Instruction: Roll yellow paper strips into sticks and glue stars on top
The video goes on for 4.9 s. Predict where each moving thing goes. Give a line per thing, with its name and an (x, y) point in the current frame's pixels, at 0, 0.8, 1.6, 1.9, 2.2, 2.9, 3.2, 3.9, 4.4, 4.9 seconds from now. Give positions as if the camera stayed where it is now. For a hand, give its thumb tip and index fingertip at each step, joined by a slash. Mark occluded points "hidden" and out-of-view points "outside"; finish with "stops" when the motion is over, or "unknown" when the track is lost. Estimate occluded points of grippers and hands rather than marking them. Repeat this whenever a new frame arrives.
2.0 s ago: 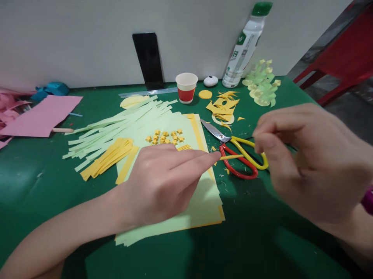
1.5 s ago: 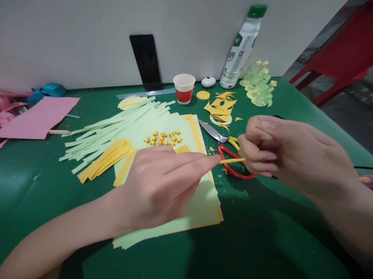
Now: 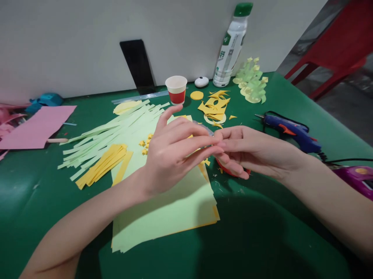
left hand: (217, 146)/(218, 148) (216, 142)/(212, 150) (213, 146)/(211, 150) (222, 160)/(214, 163) (223, 150)/(222, 146) (224, 150)/(224, 155) (225, 154)/(228, 161) (233, 154)/(237, 158) (230, 157)/(232, 165) (217, 148)/(216, 157)
right hand: (211, 146)/(222, 154) (210, 137)/(224, 158) (213, 143)/(223, 157) (219, 143)/(232, 152) (219, 147)/(235, 156) (223, 150)/(243, 164) (223, 156)/(249, 169) (229, 160)/(254, 171) (231, 164)/(253, 173) (238, 150)/(272, 160)

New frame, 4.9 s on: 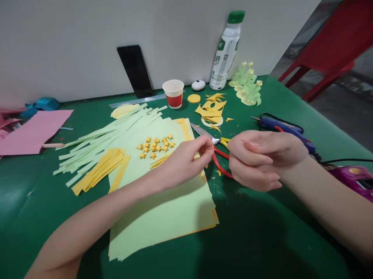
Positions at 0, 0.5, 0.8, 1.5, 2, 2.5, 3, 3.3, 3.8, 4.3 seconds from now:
yellow paper strip: (119, 173) (119, 173) (119, 173) (119, 173) (119, 173) (119, 173) (119, 173) (119, 173) (119, 173) (88, 191)
left hand: (214, 151)/(214, 160) (218, 148)/(220, 150) (231, 152)/(237, 165) (218, 143)/(215, 158) (223, 146)/(218, 164) (218, 154)/(209, 168) (200, 148)/(202, 148) (145, 148)/(145, 149) (134, 164)/(133, 161) (127, 167)/(129, 159)
right hand: (233, 154)/(266, 164) (223, 162)/(241, 176) (227, 155)/(236, 170) (214, 153)/(233, 169) (219, 151)/(232, 170) (237, 118)/(242, 124) (226, 120)/(247, 134) (209, 144)/(233, 159) (203, 152)/(222, 160) (209, 146)/(229, 164)

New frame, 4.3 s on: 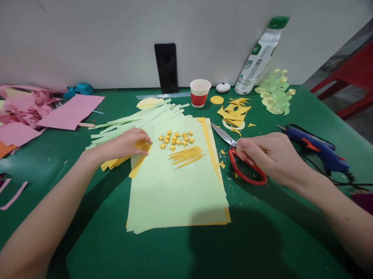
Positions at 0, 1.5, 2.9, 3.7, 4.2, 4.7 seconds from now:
yellow paper strip: (140, 160) (267, 147) (261, 164) (258, 166) (252, 157) (254, 157)
left hand: (150, 153)/(150, 146) (244, 129)/(245, 134) (250, 152)/(254, 156) (248, 150)/(253, 155) (242, 146)/(244, 153) (248, 149)/(252, 153)
right hand: (238, 143)/(255, 164) (241, 150)/(248, 165) (238, 156)/(243, 174) (239, 153)/(262, 174) (243, 153)/(242, 163) (249, 150)/(244, 160)

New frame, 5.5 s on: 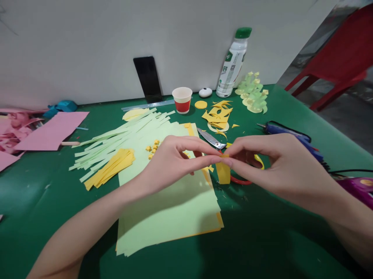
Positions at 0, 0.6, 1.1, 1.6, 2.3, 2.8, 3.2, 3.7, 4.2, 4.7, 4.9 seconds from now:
yellow paper strip: (223, 170) (216, 169) (216, 166) (218, 172) (218, 168) (211, 177) (214, 173) (210, 184) (202, 196) (213, 195) (210, 198)
left hand: (220, 159)/(224, 163) (217, 157)/(217, 162) (217, 157)/(217, 163) (218, 163)/(215, 167) (219, 158)/(221, 164) (221, 175)/(208, 175) (219, 177)/(209, 179) (221, 179)/(207, 181) (229, 181)/(212, 184) (224, 173)/(222, 189) (226, 182)/(222, 190)
right hand: (225, 161)/(226, 173) (218, 160)/(216, 168) (222, 161)/(218, 168) (223, 165)/(219, 172) (220, 159)/(220, 170) (210, 173)/(211, 174) (221, 170)/(220, 178) (217, 172)/(218, 180) (223, 170)/(224, 180) (224, 163)/(224, 174) (226, 168)/(227, 178)

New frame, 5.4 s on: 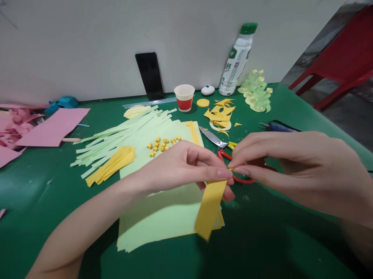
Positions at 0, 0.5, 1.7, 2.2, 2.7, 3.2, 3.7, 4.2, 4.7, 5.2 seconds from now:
yellow paper strip: (211, 204) (212, 203) (220, 194) (229, 189) (225, 172) (231, 164) (252, 152) (233, 147) (207, 155) (207, 167)
left hand: (236, 178)/(236, 192) (233, 189)/(233, 192) (236, 184)/(237, 186) (240, 180)/(243, 187) (240, 187)/(233, 184) (235, 186)/(230, 178) (230, 168)/(231, 160) (236, 174)/(234, 170) (235, 172)/(233, 169) (233, 166)/(236, 171)
right hand: (238, 159)/(234, 173) (234, 168)/(237, 180) (230, 170)/(230, 172) (235, 162)/(236, 166) (231, 161)/(233, 167) (232, 169)/(234, 168) (246, 156)/(252, 162) (239, 145)/(242, 149) (224, 171)/(225, 180) (230, 172)/(225, 166)

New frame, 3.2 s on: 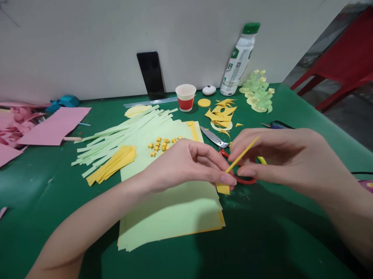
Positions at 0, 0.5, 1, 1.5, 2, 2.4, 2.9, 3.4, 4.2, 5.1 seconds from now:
yellow paper strip: (233, 165) (255, 154) (235, 149) (209, 156) (209, 168) (218, 165) (223, 167) (241, 167) (239, 144) (241, 143)
left hand: (237, 188)/(232, 179) (232, 170)/(233, 161) (238, 176)/(236, 172) (238, 174)/(235, 170) (235, 167)/(238, 173) (234, 167)/(240, 171) (233, 169)/(240, 175) (236, 167)/(241, 172) (215, 144)/(212, 155) (211, 137)/(204, 153)
right hand: (234, 171)/(236, 169) (249, 158)/(254, 163) (242, 146)/(244, 151) (226, 172)/(227, 182) (232, 173)/(227, 167) (241, 169)/(239, 172) (236, 170)/(236, 181) (246, 168)/(229, 171) (267, 146)/(250, 150) (274, 151)/(254, 149)

